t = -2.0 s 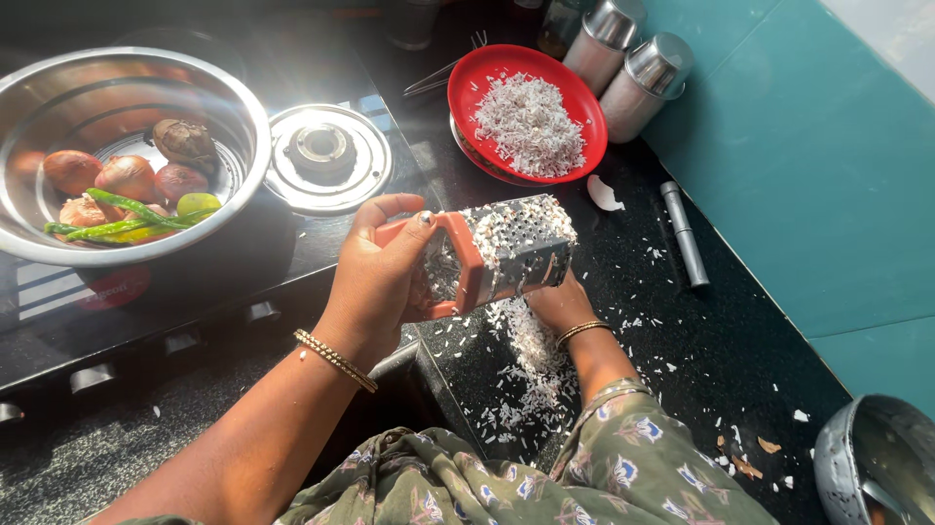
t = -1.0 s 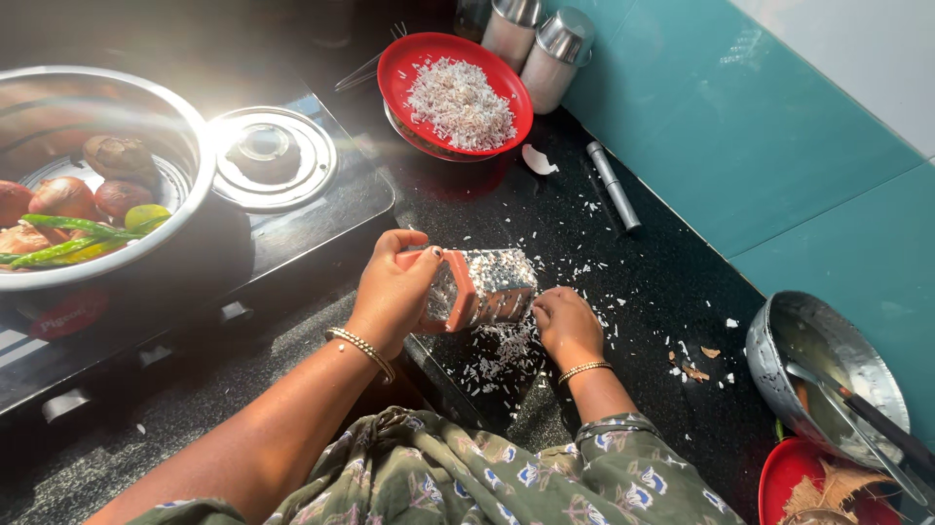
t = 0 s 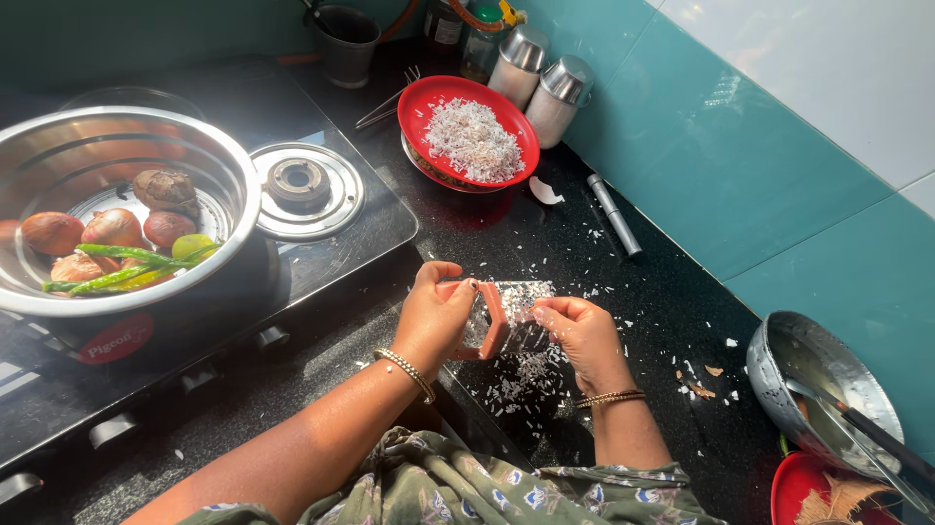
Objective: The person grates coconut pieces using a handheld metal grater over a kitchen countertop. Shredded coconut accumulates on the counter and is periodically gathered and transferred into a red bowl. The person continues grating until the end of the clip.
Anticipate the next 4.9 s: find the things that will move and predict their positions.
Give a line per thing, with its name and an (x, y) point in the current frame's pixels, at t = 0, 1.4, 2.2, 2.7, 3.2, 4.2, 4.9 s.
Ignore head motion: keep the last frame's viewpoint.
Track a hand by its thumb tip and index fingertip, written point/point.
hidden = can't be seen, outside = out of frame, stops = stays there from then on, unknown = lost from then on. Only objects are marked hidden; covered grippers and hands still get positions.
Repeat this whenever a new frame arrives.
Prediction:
metal box grater with orange handle: (500, 318) (499, 318) (494, 319) (502, 320) (538, 295) (540, 255) (492, 253)
left hand: (473, 284)/(461, 272) (470, 286)/(459, 274) (473, 284)/(463, 272) (468, 290)/(458, 275) (522, 279)/(509, 256) (537, 261)/(524, 246) (456, 223)/(444, 214)
right hand: (535, 311)/(532, 306) (534, 305)/(532, 304) (520, 306)/(517, 299) (583, 291)/(585, 289) (622, 268)/(616, 254) (606, 297)/(599, 292) (584, 299)/(590, 288)

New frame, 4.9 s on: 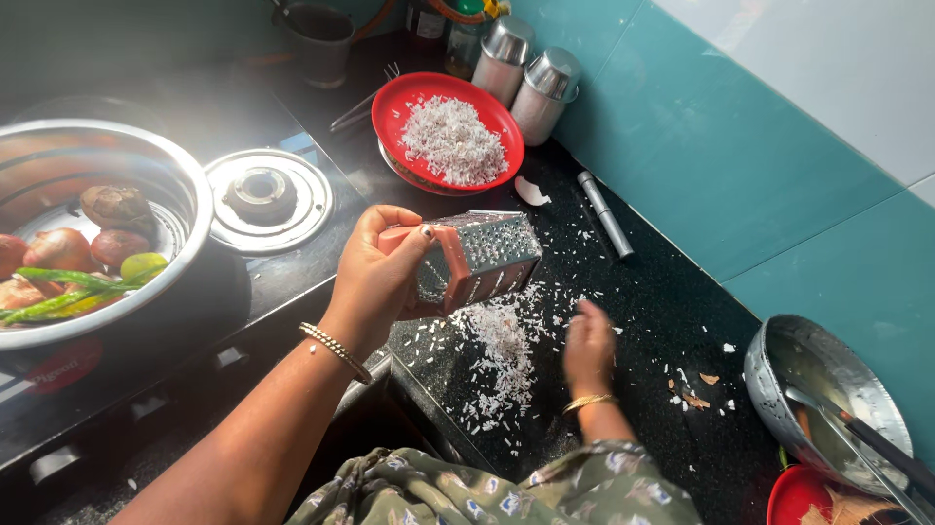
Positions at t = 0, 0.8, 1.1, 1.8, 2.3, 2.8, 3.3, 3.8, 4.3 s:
metal box grater with orange handle: (467, 262) (452, 268) (445, 293) (438, 305) (437, 299) (438, 303) (448, 301) stops
left hand: (428, 232)/(417, 223) (407, 245)/(394, 240) (412, 265)/(401, 258) (410, 271)/(397, 266) (407, 260)/(391, 255) (408, 264)/(394, 257) (422, 264)/(409, 257) (421, 259)/(405, 252) (428, 263)/(412, 254)
right hand: (574, 304)/(582, 292) (551, 295)/(546, 287) (550, 285)/(554, 285) (548, 297)/(550, 297) (533, 286)/(536, 290) (694, 336)/(704, 314) (494, 293)/(492, 289) (516, 311)/(512, 308) (516, 316)/(517, 314)

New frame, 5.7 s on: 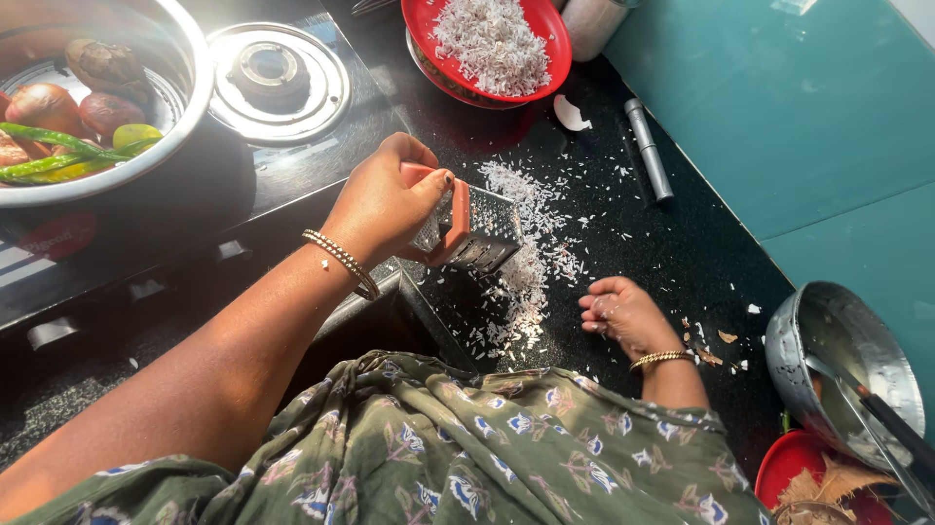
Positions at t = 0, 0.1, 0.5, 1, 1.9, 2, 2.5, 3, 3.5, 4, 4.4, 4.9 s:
metal box grater with orange handle: (466, 225) (462, 224) (466, 228) (467, 228) (463, 229) (463, 228) (455, 225) (450, 225) (463, 240) (454, 249) (466, 226) (481, 215)
small heap of shredded coconut: (526, 262) (526, 262) (526, 262) (526, 262) (526, 262) (526, 262) (520, 256) (509, 256) (509, 256) (509, 256) (513, 229) (524, 263)
left hand: (443, 177)/(425, 165) (442, 174)/(423, 162) (448, 180)/(430, 169) (449, 182)/(434, 168) (444, 182)/(428, 168) (444, 181)/(427, 168) (427, 179)/(412, 169) (425, 179)/(407, 172) (435, 204)/(417, 194) (423, 220)/(410, 211) (431, 185)/(414, 174) (463, 160)/(445, 153)
right hand: (584, 293)/(586, 289) (566, 308)/(566, 308) (541, 316)/(546, 316) (570, 305)/(572, 303) (598, 371)/(604, 362) (547, 335)/(549, 326) (519, 279)/(554, 250) (568, 237)/(578, 225) (586, 196)/(614, 179) (584, 142)/(607, 122) (545, 257)/(530, 224) (574, 286)/(583, 249)

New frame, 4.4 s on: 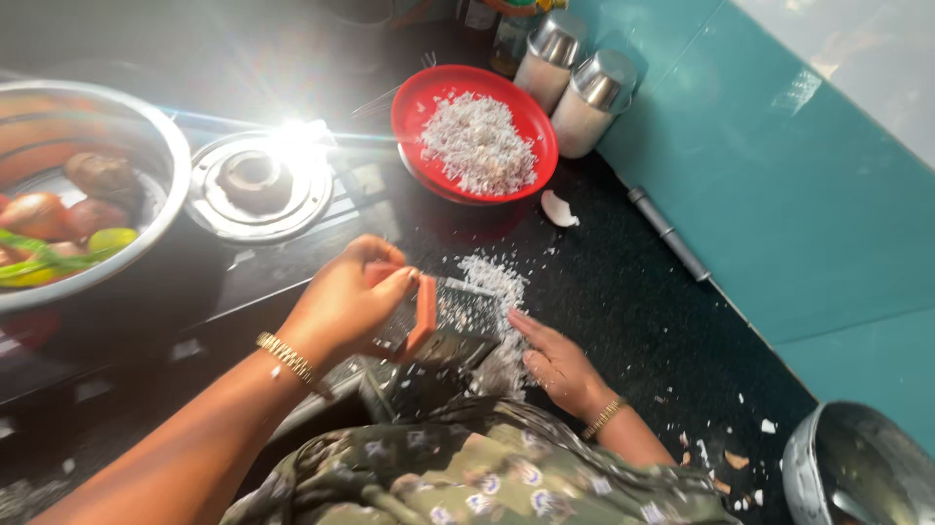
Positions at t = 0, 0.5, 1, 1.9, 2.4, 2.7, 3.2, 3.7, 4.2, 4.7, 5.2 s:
metal box grater with orange handle: (443, 319) (459, 308) (467, 315) (431, 251) (420, 229) (419, 228) (405, 236) (414, 252) (440, 283) (462, 310) (463, 344)
small heap of shredded coconut: (501, 318) (495, 366) (495, 366) (495, 366) (489, 331) (495, 330) (483, 304) (464, 315) (459, 392) stops
left hand: (407, 278)/(394, 264) (441, 254)/(428, 244) (451, 260)/(446, 232) (376, 210)/(372, 182) (348, 197)/(338, 168) (346, 199)/(336, 169) (337, 209)/(324, 175) (358, 220)/(347, 188) (402, 242)/(393, 211) (459, 251)/(436, 218) (655, 489)/(660, 384)
right hand: (533, 351)/(519, 314) (560, 387)/(571, 347) (635, 520)/(651, 470) (545, 295)/(575, 270) (463, 443)/(480, 369) (431, 349)/(462, 287) (460, 306)/(466, 305) (480, 333)/(485, 335) (608, 352)/(615, 358) (755, 426)/(773, 424) (665, 269)/(685, 267)

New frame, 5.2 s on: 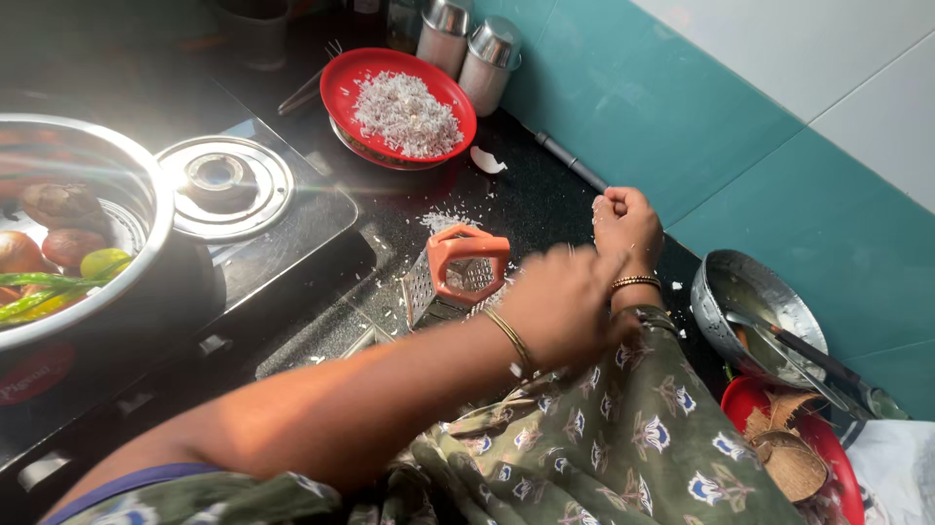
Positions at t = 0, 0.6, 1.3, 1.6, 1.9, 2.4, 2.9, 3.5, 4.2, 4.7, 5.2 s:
metal box grater with orange handle: (454, 277) (454, 277) (454, 277) (463, 283) (465, 282) (414, 168) (398, 176) (396, 186) (402, 203) (411, 174) (401, 189)
small heap of shredded coconut: (484, 292) (484, 292) (484, 292) (484, 292) (484, 292) (484, 292) (472, 266) (451, 216) (486, 145) (434, 90) hidden
left hand: (628, 330)/(612, 259) (564, 461)/(595, 404) (529, 481)/(574, 467) (473, 255)/(471, 218) (482, 264)/(463, 244) (385, 141)/(373, 102) (357, 160)/(363, 109) (352, 164)/(351, 123) (346, 166)/(344, 158) (336, 143)/(337, 141) (345, 155)/(339, 151)
right hand: (592, 177)/(605, 174) (701, 137)/(715, 118) (682, 48)/(689, 33) (525, 241)/(525, 234) (541, 221)/(547, 212) (396, 377)/(379, 329) (469, 278)/(490, 239) (428, 265)/(447, 230) (490, 122)/(485, 129) (433, 78)/(432, 72) (479, 235)/(477, 221)

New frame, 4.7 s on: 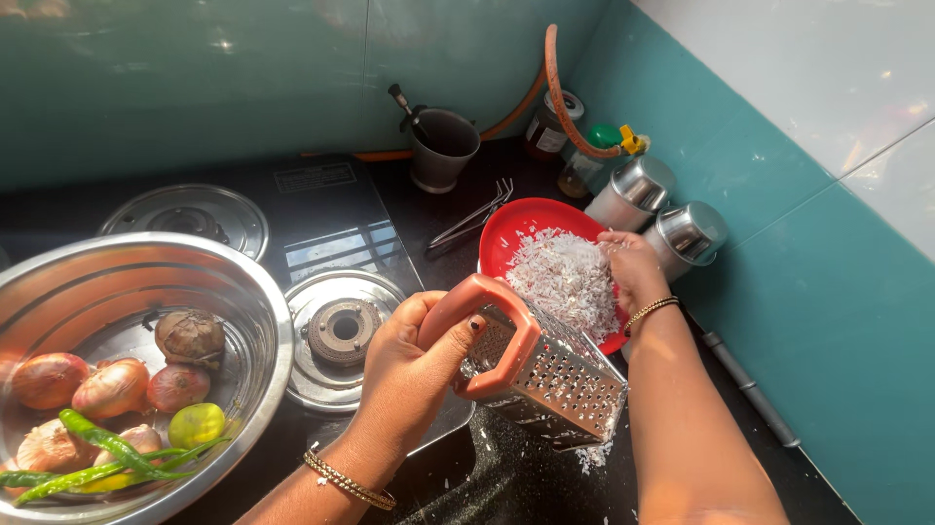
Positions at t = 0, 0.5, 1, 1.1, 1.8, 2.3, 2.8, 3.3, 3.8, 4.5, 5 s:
metal box grater with orange handle: (541, 365) (523, 381) (515, 372) (515, 359) (537, 373) (540, 384) (539, 382) (544, 398) (543, 405) (542, 473) (534, 489)
curved white coconut piece: (636, 358) (636, 358) (636, 358) (636, 358) (636, 358) (636, 358) (636, 358) (636, 358) (628, 355) outside outside
left hand: (471, 322)/(472, 311) (477, 346)/(471, 330) (466, 333)/(462, 314) (463, 324)/(458, 302) (489, 337)/(485, 317) (500, 347)/(491, 330) (497, 346)/(490, 329) (505, 358)/(500, 341) (506, 367)/(504, 349) (535, 471)/(542, 417) (534, 512)/(533, 461)
right hand: (592, 232)/(591, 224) (587, 415)/(590, 394) (556, 504)/(640, 478) (552, 467)/(633, 445) (541, 419)/(548, 411) (563, 431)/(585, 418) (613, 356)/(605, 383) (639, 229)/(646, 229) (616, 336)/(639, 319) outside outside

